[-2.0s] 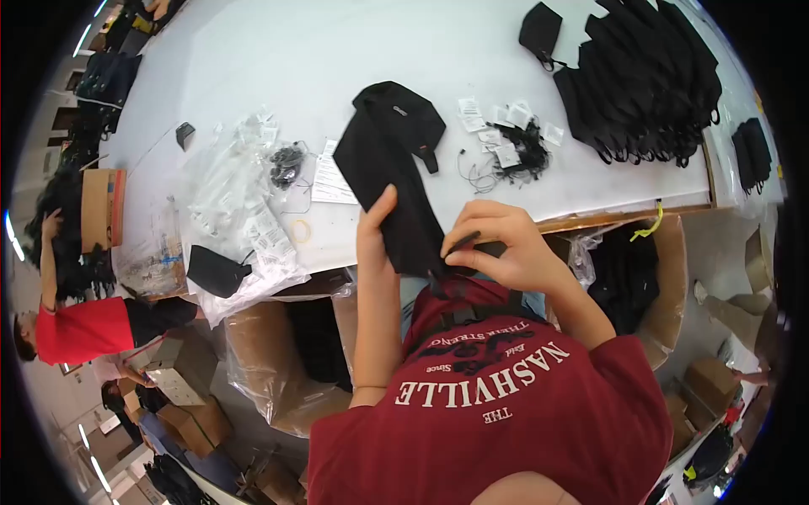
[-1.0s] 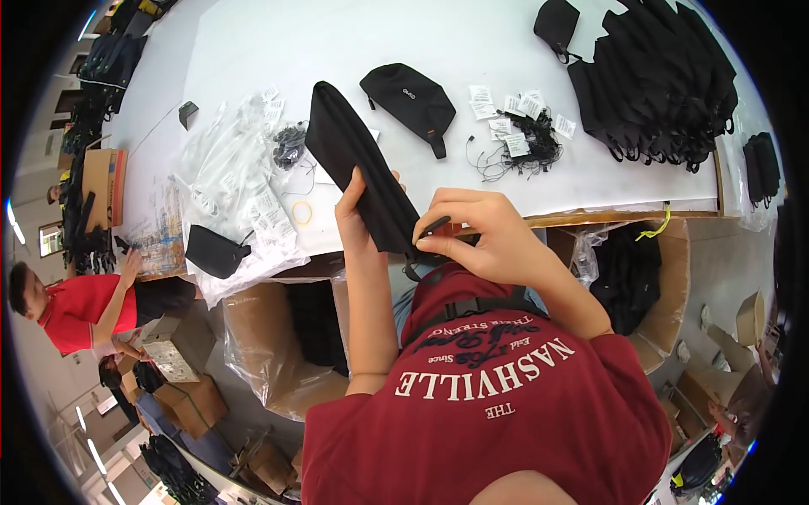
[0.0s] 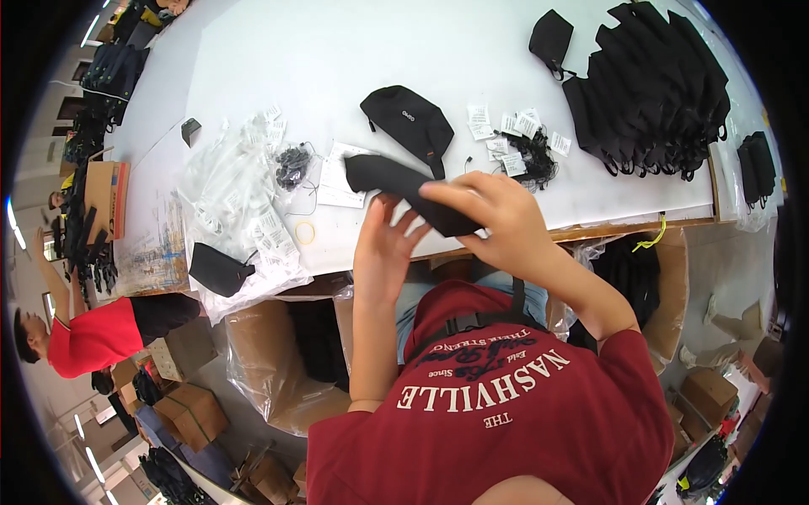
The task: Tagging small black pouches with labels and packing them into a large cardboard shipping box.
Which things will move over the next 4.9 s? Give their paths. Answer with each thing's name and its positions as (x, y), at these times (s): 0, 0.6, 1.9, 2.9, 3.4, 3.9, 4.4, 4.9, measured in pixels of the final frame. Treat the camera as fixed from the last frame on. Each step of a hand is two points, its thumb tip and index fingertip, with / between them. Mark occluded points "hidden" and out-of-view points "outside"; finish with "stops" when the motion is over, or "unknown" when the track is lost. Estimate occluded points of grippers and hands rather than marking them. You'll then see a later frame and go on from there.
black zip pouch: (411, 192) (434, 215) hidden hidden hidden hidden hidden hidden
black and white hang tag: hidden hidden (346, 165) (389, 219) (405, 217) (431, 170) (416, 210) (433, 219)
left hand: (373, 206)/(397, 186) (344, 213)/(347, 203) (351, 181)/(320, 162) (372, 220)/(359, 217) (432, 228)/(394, 195) (453, 174)/(443, 154) (437, 214)/(430, 198) (450, 218)/(445, 212)
right hand: (466, 229)/(433, 187) (485, 212)/(477, 187) (522, 175)/(525, 165) (481, 173)/(488, 170) (508, 139)/(505, 143) (482, 164)/(484, 165) (497, 188)/(503, 187) (475, 210)/(480, 210)

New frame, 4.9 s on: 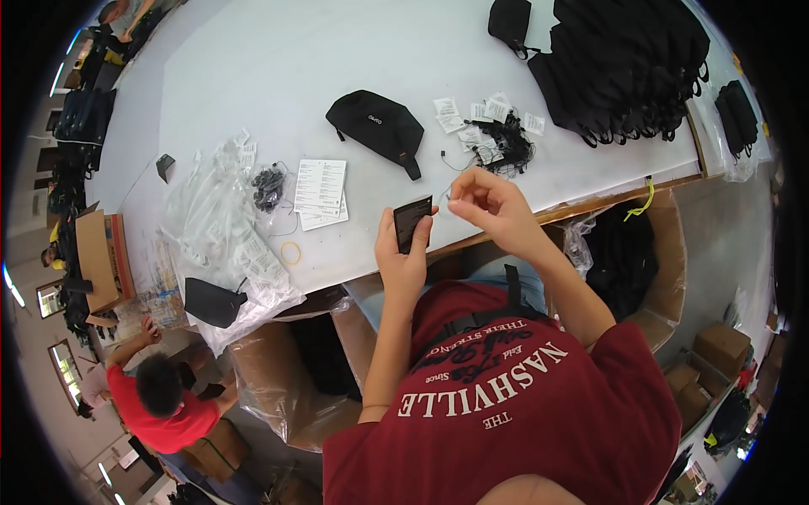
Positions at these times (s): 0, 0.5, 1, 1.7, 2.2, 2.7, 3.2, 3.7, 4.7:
black zip pouch: (375, 126) (375, 126) (375, 126) (419, 160) (417, 162) (425, 171) (425, 171) (425, 171) (426, 195)
black and white hang tag: (412, 222) (421, 246) (461, 261) hidden hidden (447, 217) (450, 231) (453, 245) hidden
thin black tag string: (445, 193) (444, 213) (449, 240) (438, 205) (423, 206) (431, 200) (451, 216) (453, 228) hidden
left hand: (429, 218)/(423, 212) (436, 232)/(427, 218) (439, 236)/(440, 238) (435, 206)/(436, 202) (421, 214)/(419, 211) (373, 213)/(371, 207) (447, 226)/(443, 221) (448, 233)/(442, 227) (432, 242)/(425, 224)
right hand: (452, 207)/(457, 205) (448, 218)/(451, 210) (457, 236)/(456, 240) (450, 204)/(454, 203) (440, 211)/(438, 205) (471, 186)/(476, 178) (464, 210)/(464, 209) (464, 220)/(464, 218) (451, 211)/(451, 204)

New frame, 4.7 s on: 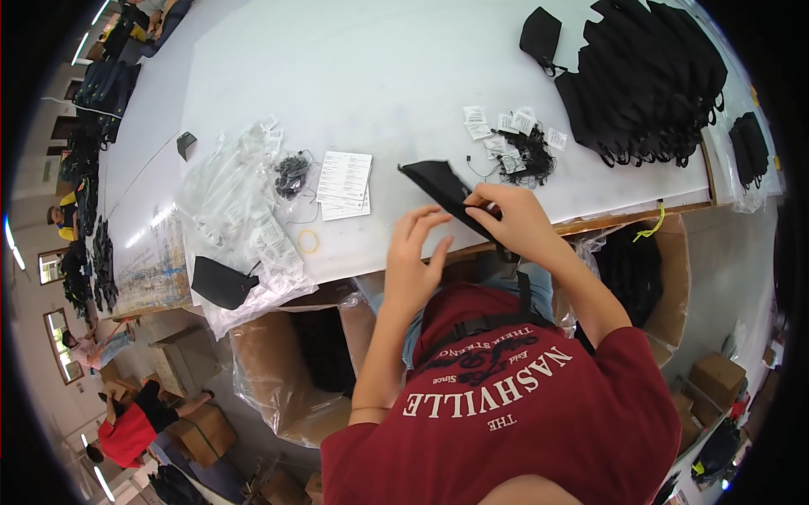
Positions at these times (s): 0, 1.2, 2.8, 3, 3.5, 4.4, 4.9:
black zip pouch: (453, 196) (439, 243) (465, 304) (458, 279) (480, 267) (499, 211) (413, 189)
black and white hang tag: hidden hidden (504, 176) (500, 179) (496, 184) (486, 196) (418, 185)
left hand: (456, 241)/(451, 223) (446, 289)/(440, 274) (453, 328)/(443, 323) (443, 305)/(435, 295) (470, 279)/(468, 268) (473, 193)/(473, 189) (394, 225)/(404, 186)
right hand: (475, 213)/(476, 207) (484, 217)/(461, 179) (511, 163)/(504, 179) (501, 178)/(513, 195) (493, 286)/(506, 279) (526, 239)/(528, 227) (471, 229)/(473, 210)

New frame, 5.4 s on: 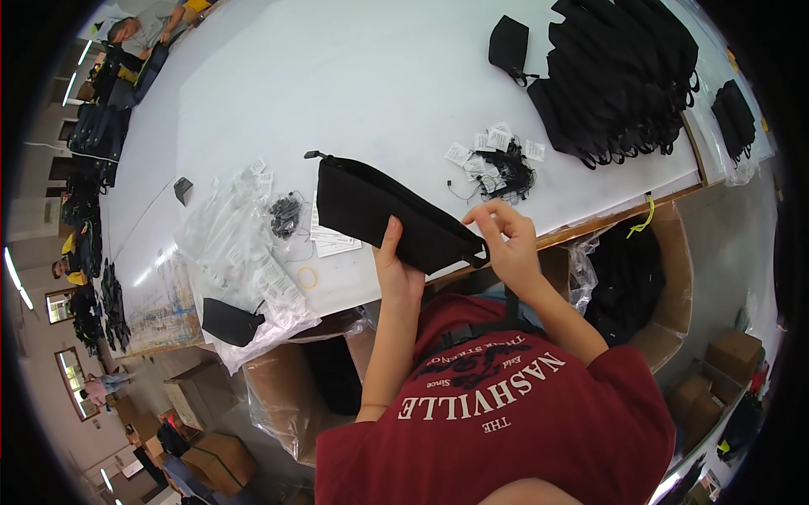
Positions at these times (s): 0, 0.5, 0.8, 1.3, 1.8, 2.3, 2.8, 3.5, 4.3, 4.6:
black zip pouch: (392, 215) (448, 235) (451, 241) (463, 258) (424, 227) (391, 224) (422, 236) (466, 258) (470, 271) (469, 267)
left hand: (390, 218)/(390, 204) (457, 247)/(451, 230) (456, 246)/(451, 229) (461, 254)/(458, 232) (414, 221)/(427, 211) (367, 220)/(385, 216) (427, 248)/(401, 225) (454, 247)/(457, 233) (442, 253)/(443, 240) (440, 248)/(440, 235)
right hand: (471, 216)/(469, 223) (481, 180)/(470, 150) (490, 193)/(495, 182) (509, 220)/(515, 209) (473, 280)/(474, 271) (464, 310)/(460, 299) (492, 228)/(491, 204) (485, 249)/(477, 228) (474, 256)/(468, 238) (473, 255)/(466, 235)

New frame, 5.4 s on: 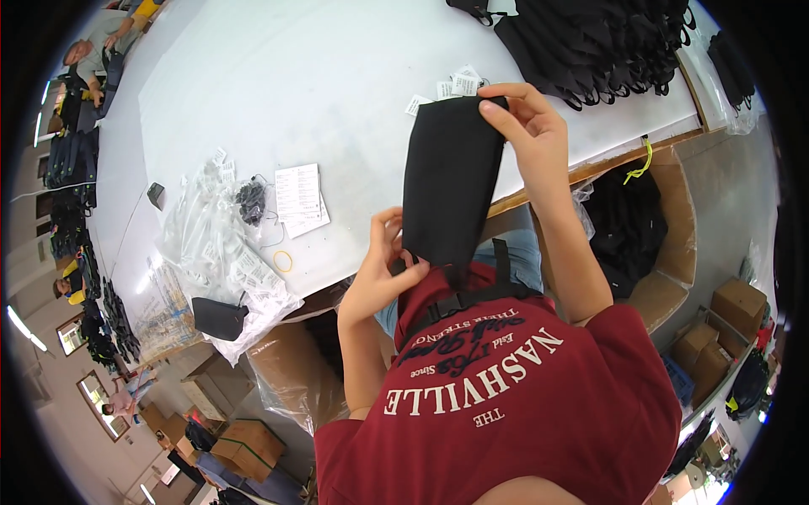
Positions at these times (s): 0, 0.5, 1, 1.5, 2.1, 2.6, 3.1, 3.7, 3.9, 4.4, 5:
black zip pouch: (450, 183) (434, 186) (399, 194) (400, 156) (399, 150) (400, 144) (403, 136) (399, 170) (361, 186) (308, 204) (346, 214)
left hand: (427, 265)/(406, 210) (426, 244)/(402, 216) (420, 267)/(403, 238) (443, 349)/(449, 352) (456, 339)/(463, 338) (462, 351)/(468, 348) (445, 354)/(449, 349) (371, 357)/(375, 356) (317, 348)/(324, 345) (294, 205)/(303, 190) (324, 201)/(338, 196)
right hand: (483, 106)/(481, 93) (478, 150)/(483, 112) (408, 233)/(403, 171) (417, 149)/(391, 163) (419, 139)/(391, 151) (416, 128)/(391, 148) (414, 119)/(394, 136) (407, 153)/(392, 176) (366, 186)/(359, 202) (316, 217)/(314, 198) (461, 18)/(488, 19)

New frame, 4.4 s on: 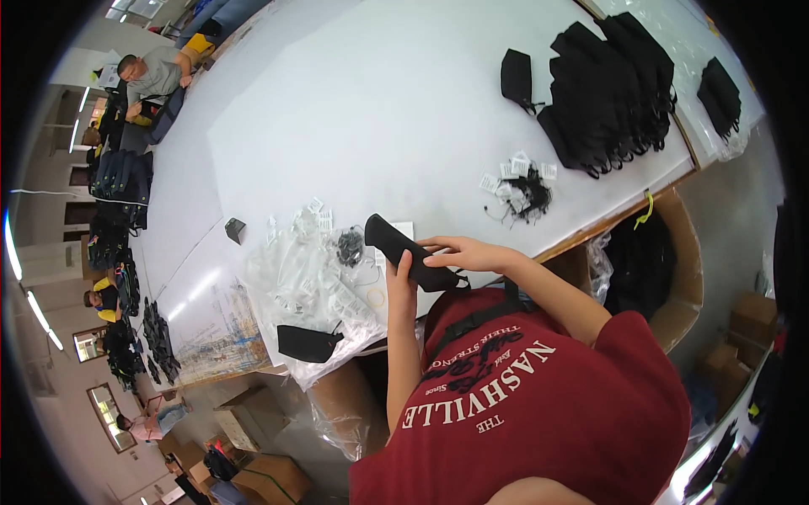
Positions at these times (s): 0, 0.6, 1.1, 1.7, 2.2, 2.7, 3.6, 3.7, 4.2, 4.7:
black zip pouch: (410, 252) (433, 261) (409, 143) (400, 141) stops
black zip pouch: (517, 78) (510, 92) (422, 129) (413, 136) (420, 125) stops
bunch of black pouches: hidden hidden hidden hidden (631, 32) (630, 36) (448, 113) (448, 115) (445, 113) (440, 126)
left hand: (402, 253)/(401, 241) (422, 251)/(426, 248) (405, 133)/(400, 137) (415, 132)/(394, 122) (408, 138)/(396, 119) (416, 138)/(403, 119) (428, 133)/(414, 116) (428, 133)/(415, 116) (424, 136)/(418, 117) (439, 125)/(417, 112)
right hand: (427, 262)/(418, 248) (506, 100)/(526, 98) (429, 151)/(426, 122) (416, 134)/(410, 133) (621, 51)/(630, 29) (651, 36)/(652, 30) (450, 142)/(455, 114) (451, 145)/(458, 111) (458, 146)/(451, 108) (452, 150)/(447, 125)

